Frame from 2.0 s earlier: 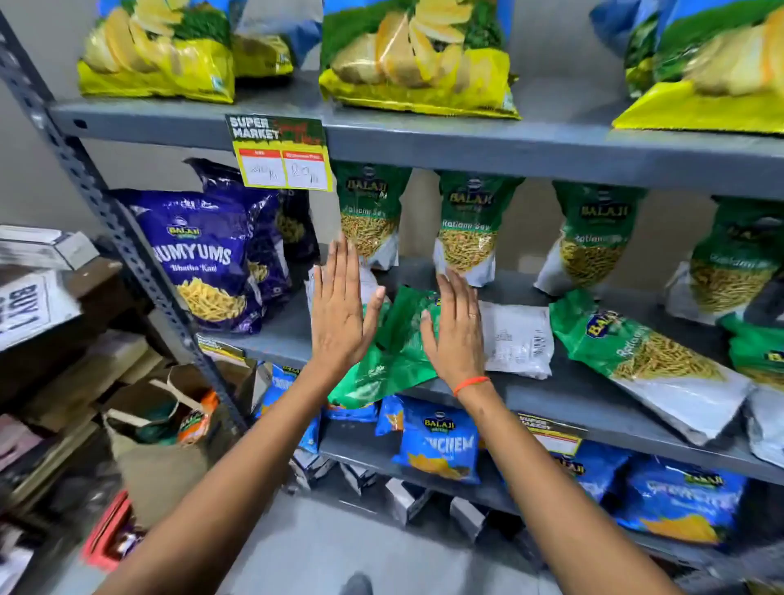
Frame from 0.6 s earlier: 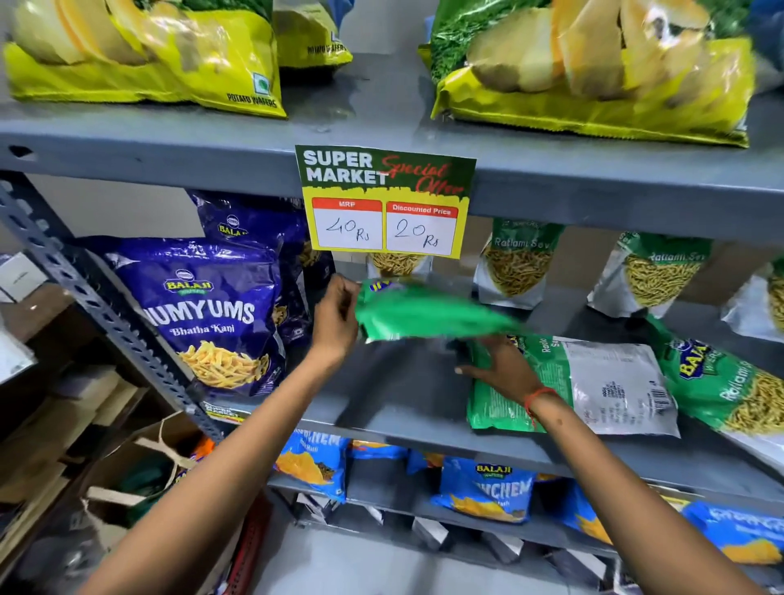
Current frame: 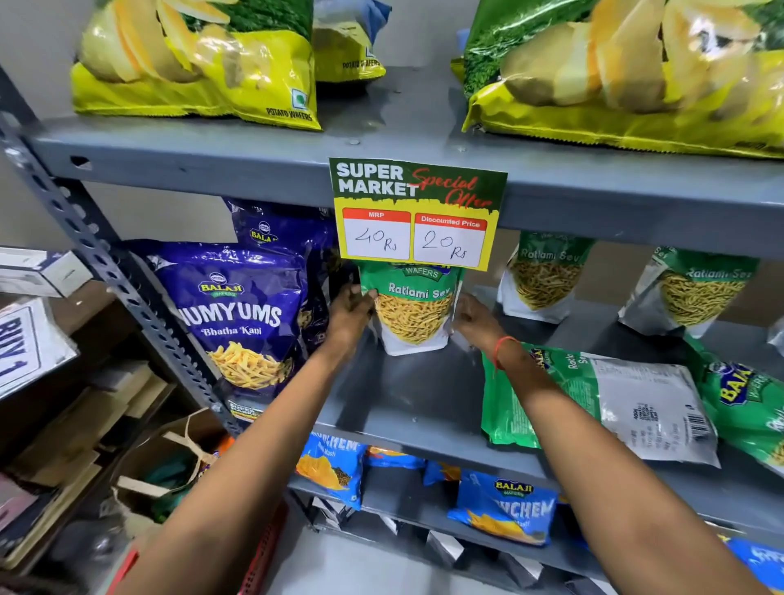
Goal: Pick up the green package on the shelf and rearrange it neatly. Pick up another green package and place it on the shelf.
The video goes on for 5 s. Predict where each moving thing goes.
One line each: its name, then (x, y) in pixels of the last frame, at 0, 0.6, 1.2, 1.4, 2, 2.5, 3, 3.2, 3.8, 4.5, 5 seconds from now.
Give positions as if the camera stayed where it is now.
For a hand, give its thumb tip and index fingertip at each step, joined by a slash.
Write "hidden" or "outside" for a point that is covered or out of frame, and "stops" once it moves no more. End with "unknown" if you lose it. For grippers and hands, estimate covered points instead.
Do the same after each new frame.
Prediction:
green Balaji Ratlami Sev pouch: (413, 294) (408, 305) (400, 314) (400, 313) (395, 321) stops
green Balaji Ratlami Sev pouch: (598, 402) (598, 402) (598, 402) (598, 402) (598, 402) (598, 402) (598, 402) (601, 400) (571, 318) (590, 326) (575, 332)
left hand: (373, 296)/(371, 293) (402, 337)/(383, 303) (388, 354)/(363, 321) (388, 353)/(359, 322) (381, 369)/(363, 337) (409, 355)/(353, 305) (488, 381)/(471, 347) (473, 369)/(490, 370) (514, 335)/(520, 311) (530, 340)/(533, 339) (518, 359)/(522, 348)
right hand: (455, 328)/(445, 311) (432, 353)/(439, 315) (411, 371)/(436, 331) (411, 370)/(436, 329) (404, 387)/(433, 347) (447, 375)/(456, 345) (542, 464)/(544, 416) (581, 437)/(558, 411) (630, 288)/(615, 281) (590, 392)/(595, 354) (575, 406)/(585, 366)

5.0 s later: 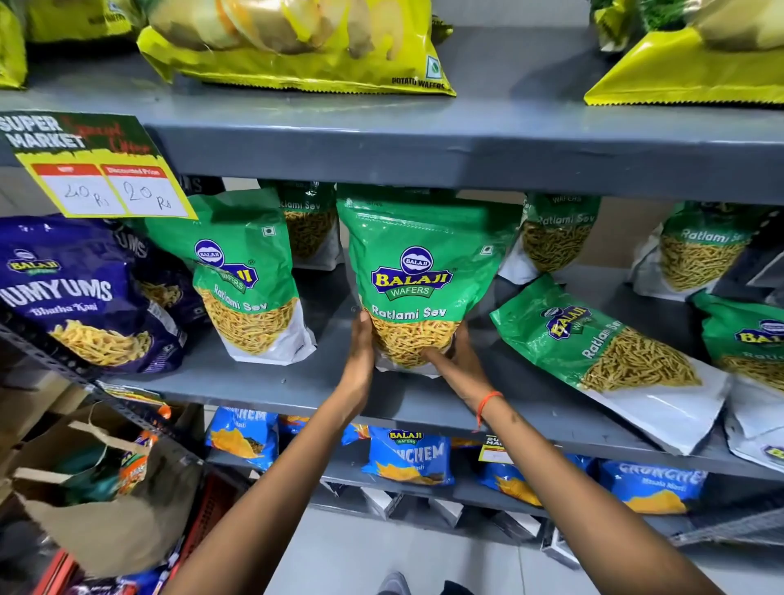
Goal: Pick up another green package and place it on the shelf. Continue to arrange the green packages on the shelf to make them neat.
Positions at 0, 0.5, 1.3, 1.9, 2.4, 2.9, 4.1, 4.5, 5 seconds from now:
green Balaji Ratlami Sev pouch: (612, 358) (612, 358) (581, 359) (586, 279) (584, 286) (600, 297) (620, 299) stops
green Balaji Ratlami Sev pouch: (750, 372) (750, 372) (750, 372) (750, 372) (750, 372) (750, 372) (742, 332) (712, 290) (729, 303)
left hand: (366, 314)/(379, 305) (496, 349)/(464, 300) (614, 370)/(592, 374) (575, 307)/(553, 277) (581, 345)/(552, 306) (614, 343)/(545, 292) (762, 353)/(740, 347) (719, 326)/(691, 296) (733, 347)/(706, 309)
right hand: (424, 353)/(438, 316) (511, 332)/(522, 302) (623, 337)/(624, 337) (631, 298)/(628, 289) (604, 327)/(608, 306) (626, 345)/(630, 322) outside (769, 308)/outside outside/(767, 323)

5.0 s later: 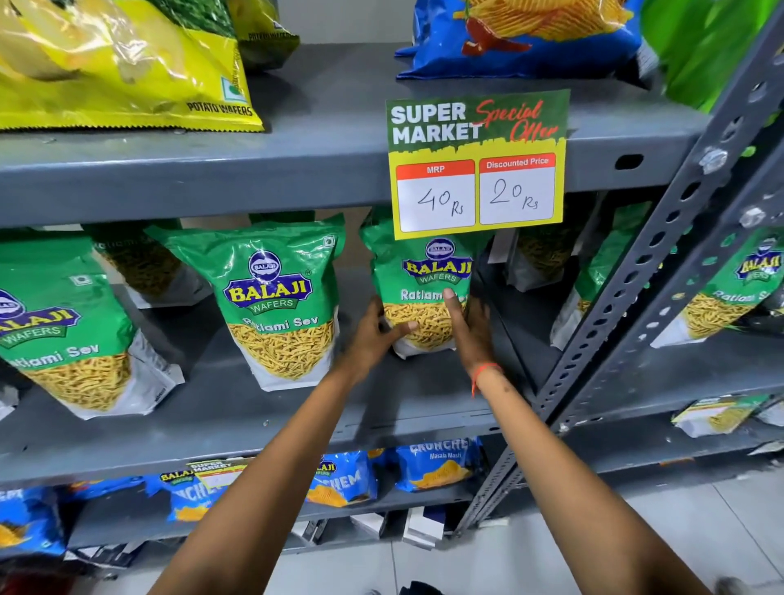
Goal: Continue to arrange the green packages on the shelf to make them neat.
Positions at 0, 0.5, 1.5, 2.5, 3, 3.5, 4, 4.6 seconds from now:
green Balaji Ratlami Sev pouch: (61, 329) (61, 329) (61, 329) (61, 329) (61, 329) (61, 329) (66, 321) (97, 319)
green Balaji Ratlami Sev pouch: (274, 304) (274, 304) (274, 304) (274, 304) (304, 297) (295, 299) (322, 299) (322, 299)
green Balaji Ratlami Sev pouch: (429, 285) (429, 294) (438, 290) (452, 293) stops
left hand: (415, 326)/(398, 295) (387, 303)/(375, 315) (375, 270)/(377, 268) (313, 318)/(262, 282) (277, 346)/(262, 324) (227, 336)/(200, 302) (54, 354)/outside (54, 366)/(59, 343)
right hand: (446, 293)/(445, 299) (477, 307)/(468, 304) (489, 296)/(490, 293) (369, 307)/(394, 279) (335, 320)/(335, 312) (307, 319)/(334, 302) (119, 337)/(147, 323) (139, 352)/(137, 336)

